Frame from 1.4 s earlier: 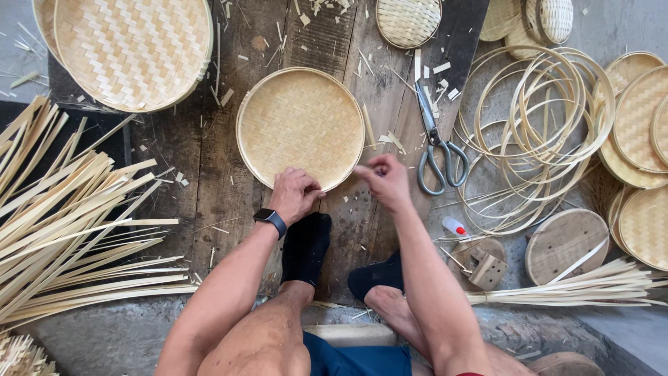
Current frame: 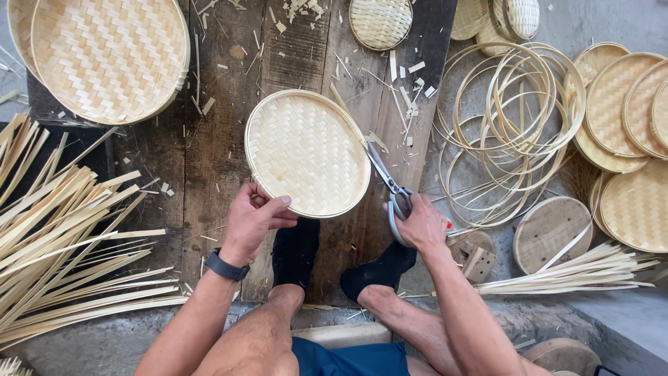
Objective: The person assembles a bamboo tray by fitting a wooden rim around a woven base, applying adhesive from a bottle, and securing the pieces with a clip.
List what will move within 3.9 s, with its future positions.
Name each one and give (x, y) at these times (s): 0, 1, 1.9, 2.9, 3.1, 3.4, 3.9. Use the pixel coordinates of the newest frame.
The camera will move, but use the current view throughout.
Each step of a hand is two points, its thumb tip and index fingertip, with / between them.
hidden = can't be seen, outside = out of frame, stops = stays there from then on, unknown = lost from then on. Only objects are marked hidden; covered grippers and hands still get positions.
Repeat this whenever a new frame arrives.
round woven bamboo tray with rim: (308, 154) (312, 157) (304, 155) (290, 156) (289, 157) (287, 153) (293, 141)
gray-handled metal scissors: (395, 191) (391, 194) (414, 164) (394, 137) stops
left hand: (285, 199)/(273, 190) (287, 205)/(275, 196) (272, 203)/(262, 194) (238, 174)/(232, 166) (237, 181)/(230, 162) (240, 180)/(231, 168) (286, 207)/(279, 201)
right hand: (385, 205)/(408, 204) (377, 209)/(402, 222) (393, 188)/(419, 192) (347, 162)/(352, 160) (345, 173)/(346, 167) (343, 167)/(350, 158) (303, 204)/(315, 200)

